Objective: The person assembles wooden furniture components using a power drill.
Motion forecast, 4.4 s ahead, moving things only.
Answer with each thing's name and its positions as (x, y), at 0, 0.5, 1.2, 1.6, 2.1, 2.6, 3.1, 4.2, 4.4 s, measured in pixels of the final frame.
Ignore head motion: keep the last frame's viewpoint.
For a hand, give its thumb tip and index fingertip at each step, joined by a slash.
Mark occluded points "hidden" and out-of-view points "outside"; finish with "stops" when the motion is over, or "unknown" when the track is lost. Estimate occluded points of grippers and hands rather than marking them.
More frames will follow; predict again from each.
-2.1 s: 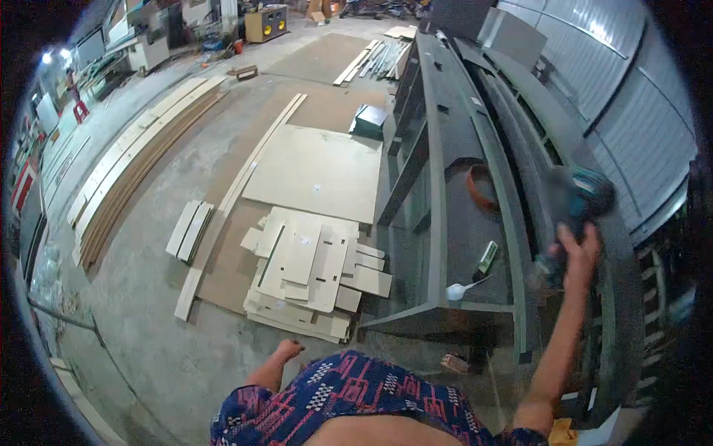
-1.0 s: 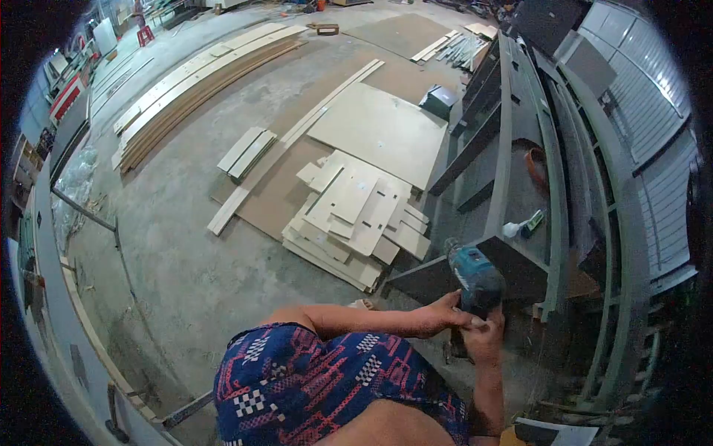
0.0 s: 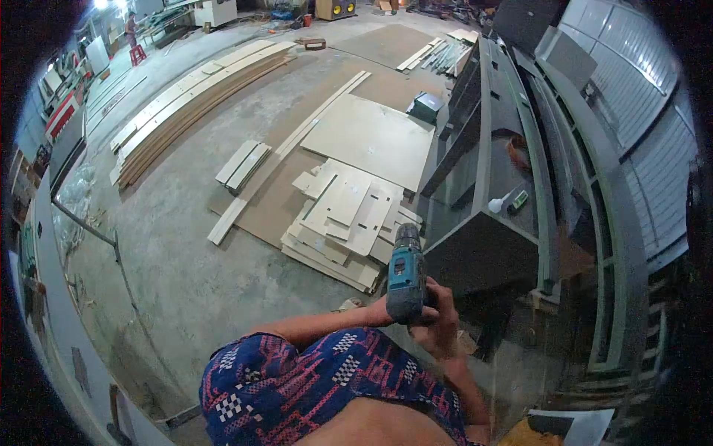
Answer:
teal and black cordless drill: (405, 279) (356, 268) (147, 219) (103, 215) (111, 158) (109, 138) (91, 120) (135, 57) (149, 49)
left hand: (434, 317)/(435, 295) (378, 305)/(378, 284) (165, 239)/(169, 225) (119, 216)/(122, 206) (128, 155)/(132, 150) (121, 134)/(125, 132) (100, 117)/(103, 115) (144, 56)/(146, 56) (154, 49)/(157, 49)
right hand: (411, 312)/(430, 284) (360, 314)/(366, 287) (144, 243)/(144, 223) (117, 225)/(105, 204) (122, 162)/(117, 146) (114, 137)/(114, 131) (96, 121)/(95, 113) (138, 60)/(139, 55) (150, 52)/(152, 47)

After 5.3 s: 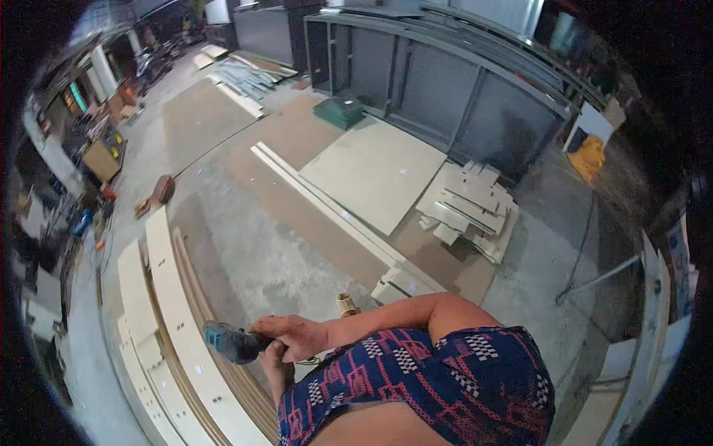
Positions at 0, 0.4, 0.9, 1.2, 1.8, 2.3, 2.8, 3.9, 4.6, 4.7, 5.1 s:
teal and black cordless drill: (238, 342) (218, 183) (214, 132) (202, 103) (219, 62) (229, 47) (236, 35) (316, 5) outside outside outside
left hand: (273, 342)/(275, 331) (244, 191)/(250, 191) (233, 131)/(237, 134) (217, 105)/(220, 107) (230, 63)/(232, 65) (238, 48)/(239, 50) (242, 38)/(243, 39) (306, 5)/(311, 10) outside stops
right hand: (281, 357)/(251, 333) (249, 190)/(233, 170) (229, 140)/(222, 127) (212, 106)/(207, 97) (227, 64)/(224, 58) (234, 46)/(233, 43) (235, 36)/(237, 31) (308, 9)/(314, 8) outside outside outside

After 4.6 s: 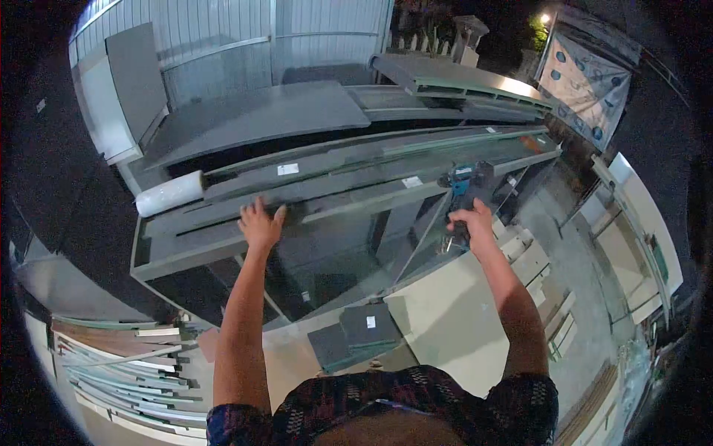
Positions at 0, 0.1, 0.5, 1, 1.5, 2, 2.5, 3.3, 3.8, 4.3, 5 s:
teal and black cordless drill: (463, 195) (469, 185) (449, 160) (441, 162) (425, 162) (409, 173) (408, 178) (395, 173) (308, 181) (307, 183) (280, 181)
left hand: (288, 212)/(264, 195) (297, 214)/(271, 199) (298, 210)/(276, 196) (296, 212)/(275, 196) (297, 215)/(276, 200) (299, 217)/(279, 200) (299, 217)/(276, 202) (293, 213)/(273, 200) (301, 220)/(297, 202) (300, 193)/(319, 200) (277, 195)/(294, 201)
right hand: (456, 215)/(462, 207) (460, 203)/(466, 198) (441, 172)/(447, 168) (433, 176)/(439, 170) (421, 179)/(425, 173) (404, 191)/(409, 185) (397, 192)/(407, 188) (383, 191)/(393, 185) (297, 203)/(309, 193) (299, 203)/(313, 196) (272, 202)/(284, 194)

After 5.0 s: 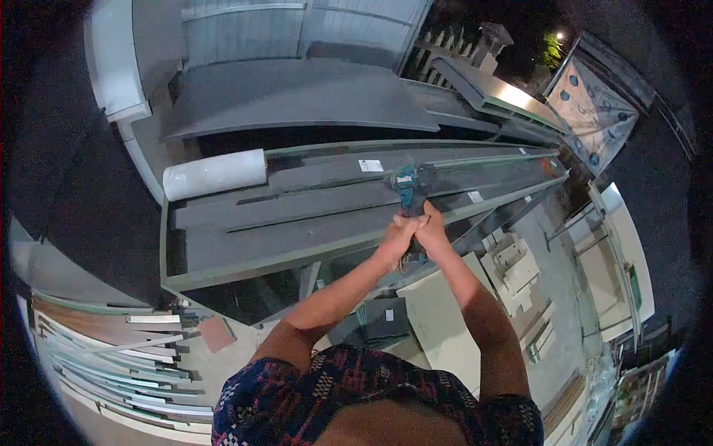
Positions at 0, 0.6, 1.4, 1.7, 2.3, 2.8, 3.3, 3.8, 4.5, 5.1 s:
teal and black cordless drill: (411, 196) (361, 207) (363, 215) (330, 215) (252, 234) (259, 230) (237, 249) (197, 292) (194, 289) (358, 278)
left hand: (422, 216)/(419, 218) (379, 234)/(370, 228) (382, 242)/(373, 234) (353, 250)/(341, 233) (276, 260)/(274, 252) (283, 256)/(279, 249) (275, 276)/(279, 283) (227, 319)/(223, 306) (230, 314)/(222, 298) (392, 311)/(370, 291)
right hand: (401, 218)/(409, 209) (353, 238)/(363, 226) (351, 248)/(362, 229) (323, 254)/(335, 236) (265, 263)/(274, 253) (275, 257)/(284, 248) (259, 284)/(262, 271) (223, 317)/(223, 303) (217, 324)/(214, 299) (361, 316)/(363, 299)

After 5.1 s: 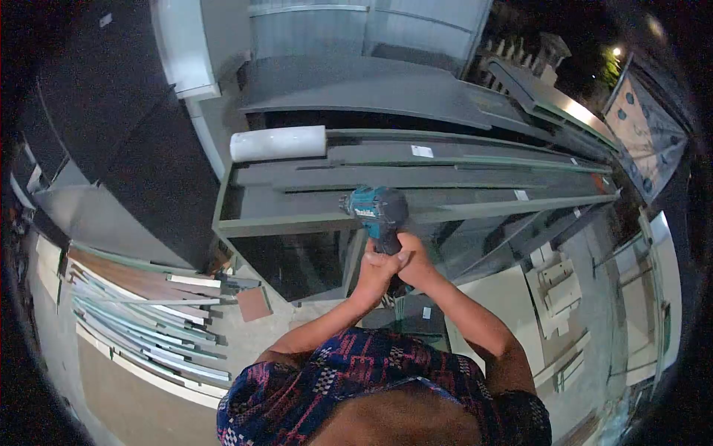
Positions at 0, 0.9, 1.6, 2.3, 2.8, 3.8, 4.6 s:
teal and black cordless drill: (380, 220) (387, 217) (455, 216) (511, 215) (506, 212) (536, 199) (544, 204)
left hand: (405, 252)/(390, 236) (402, 251)/(395, 239) (340, 194)/(331, 169) (347, 198)/(333, 167) (348, 200)/(336, 169) stops
right hand: (377, 257)/(382, 244) (377, 248)/(389, 237) (439, 239)/(443, 230) (498, 226)/(504, 224) (493, 225)/(498, 222) (525, 207)/(529, 206) (534, 211)/(538, 211)

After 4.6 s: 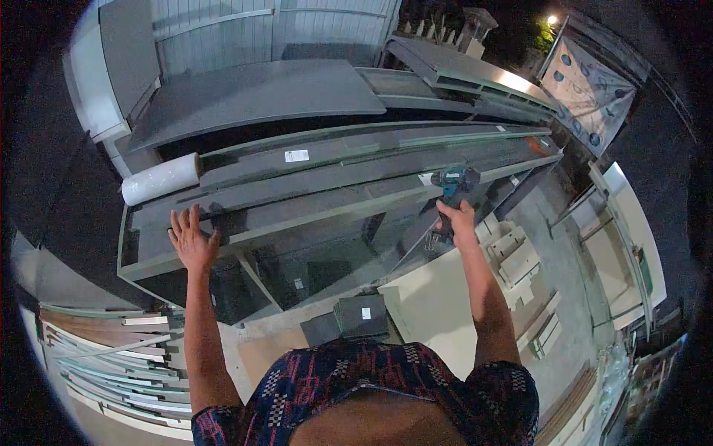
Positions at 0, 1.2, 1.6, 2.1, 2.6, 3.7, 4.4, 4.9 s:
teal and black cordless drill: (452, 193) (467, 289) (442, 357) (399, 415) (387, 436) outside hidden hidden
left hand: (214, 232)/(195, 205) (194, 206)/(181, 186) (199, 193)/(179, 174) (205, 196)/(186, 175) (225, 189)/(204, 170) (397, 368)/(395, 360) (471, 385)/(468, 379) (502, 393)/(496, 393)
right hand: (439, 204)/(446, 202) (457, 298)/(461, 299) (433, 363)/(434, 367) (388, 420)/(393, 422) (376, 442)/(377, 445) outside unknown

